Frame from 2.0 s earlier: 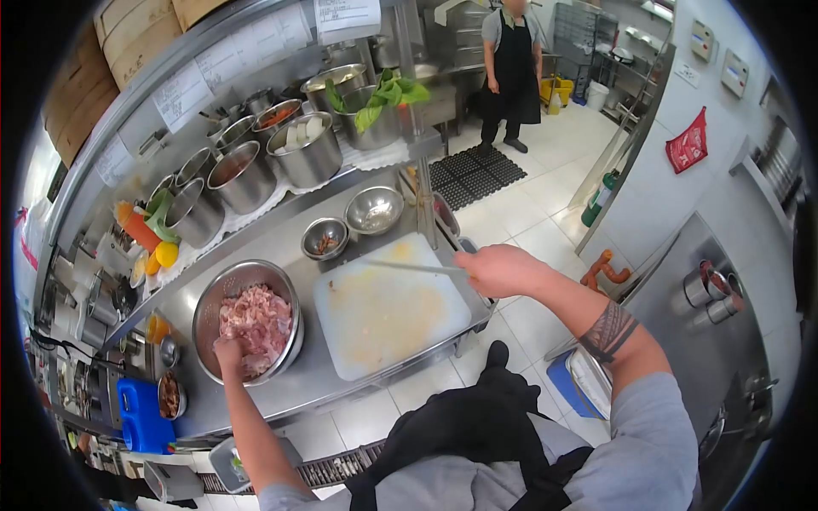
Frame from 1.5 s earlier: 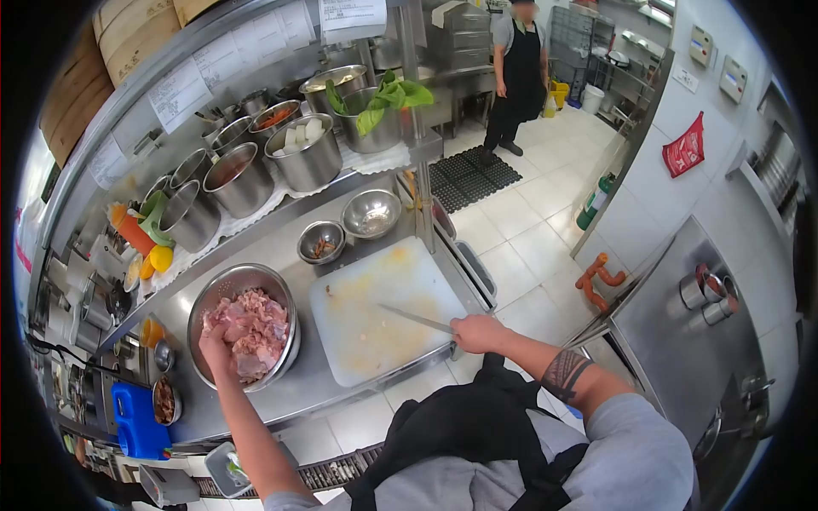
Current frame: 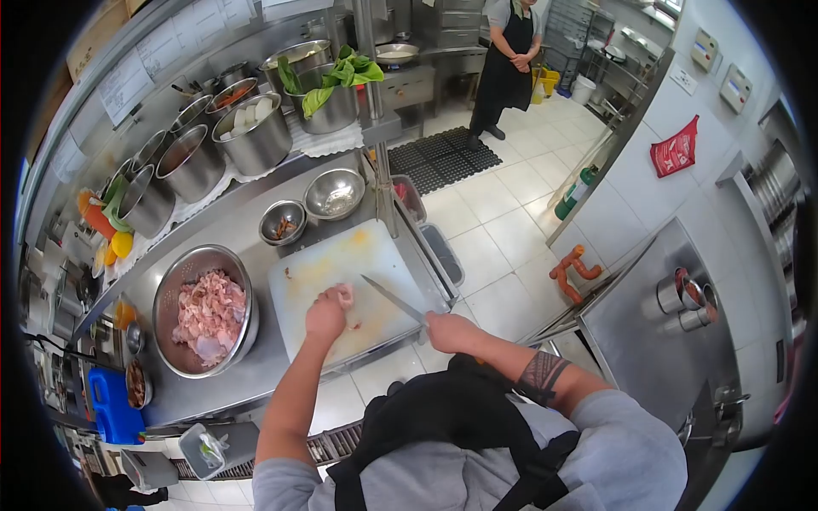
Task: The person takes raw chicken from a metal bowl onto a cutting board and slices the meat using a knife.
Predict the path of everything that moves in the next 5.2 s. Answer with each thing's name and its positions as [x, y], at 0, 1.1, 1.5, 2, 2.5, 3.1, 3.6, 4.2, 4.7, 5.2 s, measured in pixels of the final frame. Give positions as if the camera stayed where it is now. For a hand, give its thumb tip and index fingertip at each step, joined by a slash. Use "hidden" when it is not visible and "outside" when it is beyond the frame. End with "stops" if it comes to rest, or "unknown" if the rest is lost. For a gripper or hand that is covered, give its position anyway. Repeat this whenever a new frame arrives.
chef's knife with yellow handle: [415, 314] [416, 317] [420, 321] [425, 318] [425, 315] [378, 288] [374, 284] [374, 284] [381, 287] [392, 322]
piece of raw chicken: [341, 298] [341, 305] [344, 317] [356, 310] [353, 310] [353, 310] [346, 313] [337, 315] [356, 311] [357, 312]
left hand: [338, 308]/[334, 293] [339, 313]/[332, 308] [352, 325]/[346, 323] [341, 301]/[334, 300] [276, 276]/[308, 281] [274, 277]/[304, 268] [295, 294]/[309, 289] [181, 353]/[180, 349] [340, 314]/[337, 304] [359, 314]/[343, 301]
right hand: [433, 334]/[435, 326] [426, 337]/[431, 332] [422, 337]/[429, 331] [427, 327]/[434, 327] [425, 329]/[433, 332] [374, 315]/[377, 300] [325, 334]/[325, 331] [355, 345]/[342, 328] [402, 312]/[394, 287] [401, 334]/[398, 311]

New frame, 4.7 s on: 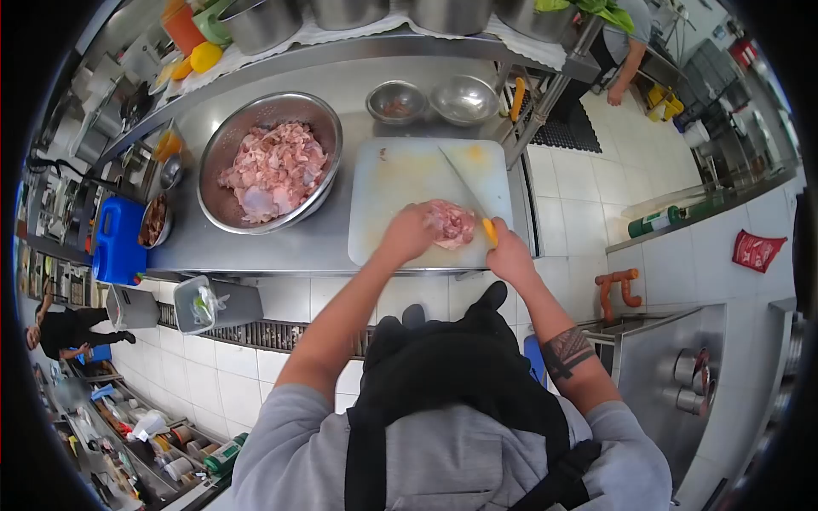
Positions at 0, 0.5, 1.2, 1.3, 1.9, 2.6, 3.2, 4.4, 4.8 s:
chef's knife with yellow handle: [481, 212] [480, 253] [471, 255] [471, 256] [470, 256] [464, 259] [450, 252] [464, 263] [448, 270]
left hand: [433, 221]/[433, 209] [449, 230]/[437, 208] [442, 220]/[430, 212] [438, 221]/[427, 212] [437, 225]/[426, 217] [430, 220]/[426, 215] [423, 222]/[416, 219] [414, 246]/[415, 238] [411, 242]/[409, 238]
right hand: [492, 247]/[495, 219] [488, 270]/[491, 244] [481, 276]/[485, 249] [481, 276]/[486, 249] [478, 277]/[484, 248] [470, 277]/[472, 247] [454, 276]/[463, 236] [472, 285]/[474, 254] [458, 293]/[457, 258]

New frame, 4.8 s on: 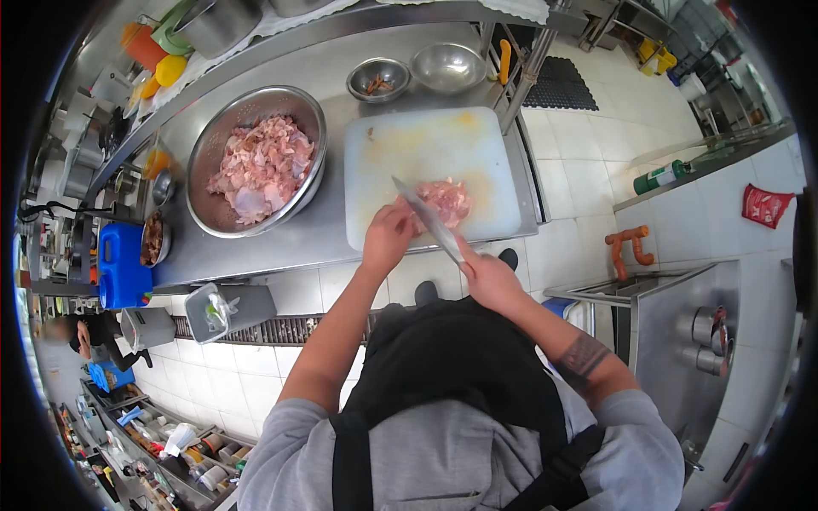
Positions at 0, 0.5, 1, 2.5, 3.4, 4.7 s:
chef's knife with yellow handle: [451, 245] [529, 252] [540, 247] [505, 244] [474, 203] [502, 234]
piece of raw chicken: [437, 204] [442, 206] [427, 155] [433, 199] [427, 203] [426, 201]
left hand: [409, 221]/[407, 217] [421, 216]/[412, 201] [435, 165]/[442, 145] [447, 206]/[449, 196] [455, 203]/[457, 196] [458, 203]/[452, 196]
right hand: [465, 269]/[460, 233] [540, 277]/[541, 246] [545, 271]/[550, 245] [514, 262]/[523, 258] [489, 221]/[490, 216] [521, 254]/[523, 250]

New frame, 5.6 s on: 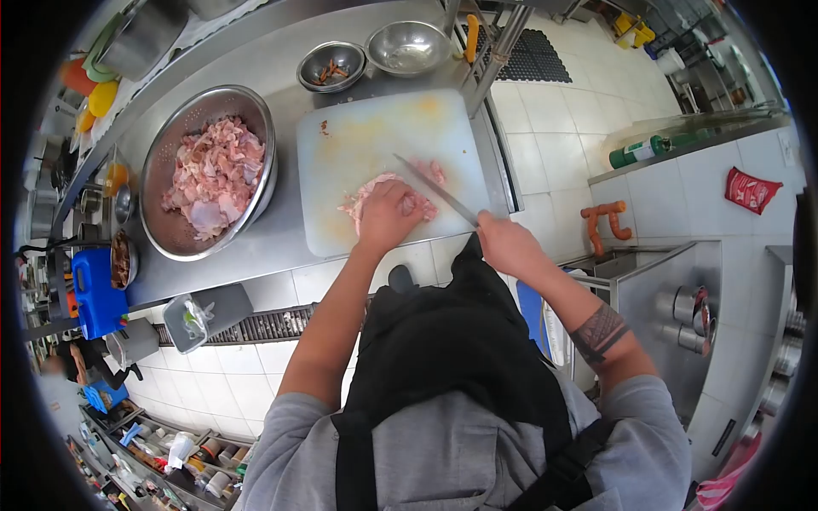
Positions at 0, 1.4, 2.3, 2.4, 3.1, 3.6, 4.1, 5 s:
chef's knife with yellow handle: [468, 216] [452, 240] [437, 232] [422, 216] [444, 243] [436, 237] [396, 192] [450, 212]
piece of raw chicken: [386, 203] [371, 196] [369, 194] [368, 193] [378, 206] stops
left hand: [417, 208]/[411, 195] [405, 205]/[403, 195] [403, 203]/[400, 196] [403, 204]/[402, 196] [366, 197]/[360, 180] [383, 196]/[378, 180] [377, 192]/[374, 178] [374, 188]/[359, 191]
right hand: [488, 231]/[491, 227] [471, 261]/[472, 255] [457, 255]/[457, 248] [440, 235]/[439, 228] [458, 261]/[465, 258] [457, 260]/[457, 253] [411, 217]/[414, 208] [459, 229]/[467, 226]

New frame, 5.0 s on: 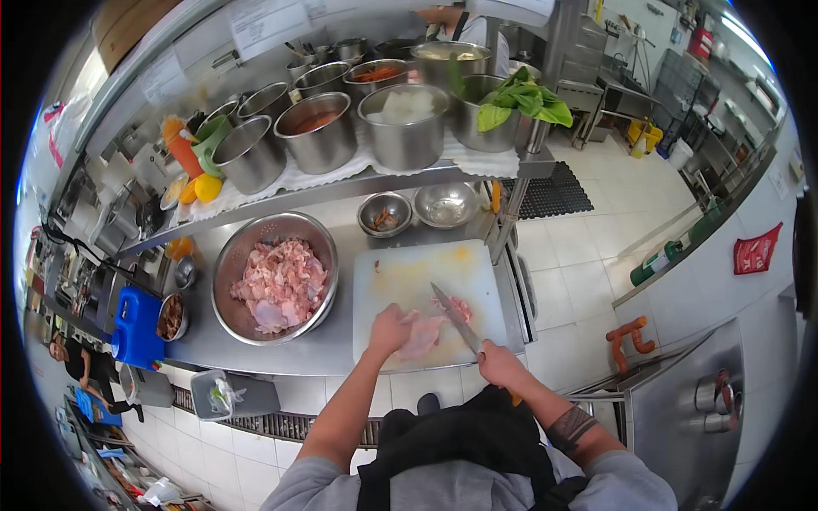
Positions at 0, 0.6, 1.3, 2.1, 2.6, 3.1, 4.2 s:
chef's knife with yellow handle: [473, 342] [508, 304] [542, 286] [523, 300] [465, 350] [463, 344] [488, 344]
piece of raw chicken: [418, 335] [402, 336] [419, 331] [400, 332] [388, 331] [365, 346] [422, 330]
left hand: [413, 320]/[401, 322] [389, 325]/[378, 321] [423, 330]/[407, 338] [386, 318]/[377, 309] [386, 311]/[377, 302] [365, 330]/[359, 323] [401, 337]/[393, 332]
right hand: [479, 356]/[486, 354] [523, 313]/[521, 313] [559, 294]/[553, 295] [541, 308]/[538, 306] [482, 359]/[485, 355] [471, 357]/[475, 353] [497, 361]/[503, 358]

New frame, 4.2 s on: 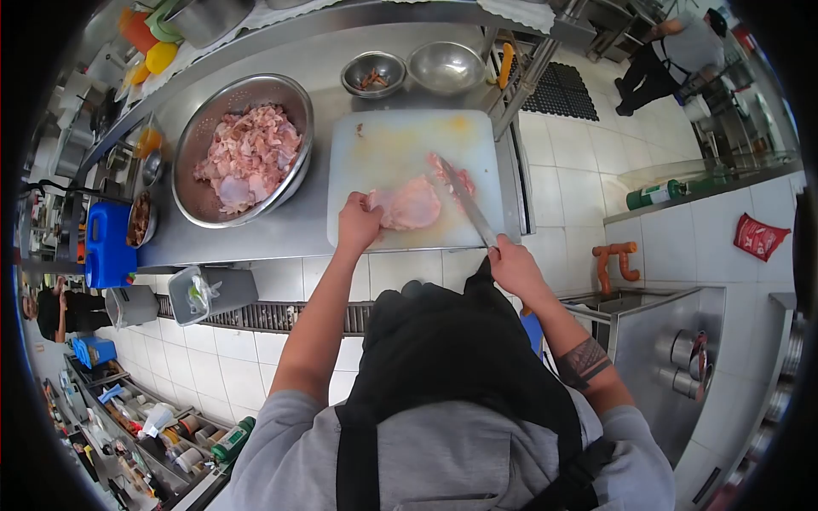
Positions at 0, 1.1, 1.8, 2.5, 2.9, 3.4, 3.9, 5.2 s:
chef's knife with yellow handle: [483, 229] [480, 251] [417, 188] [477, 243] [443, 224] [464, 247] [471, 224] [448, 214]
piece of raw chicken: [408, 204] [406, 204] [401, 204] [395, 208] [397, 207] [387, 209] [394, 215] [400, 211]
left hand: [383, 210]/[374, 205] [411, 201]/[410, 186] [416, 206]/[415, 190] [410, 218]/[406, 203] [413, 209]/[412, 191] [392, 203]/[389, 192] [392, 212]/[383, 204] [434, 216]/[436, 207]
right hand: [491, 249]/[498, 248] [497, 273]/[500, 269] [436, 215]/[436, 207] [495, 272]/[497, 265] [461, 244]/[460, 237] [482, 267]/[485, 262] [474, 236]/[482, 235] [460, 240]/[461, 233]

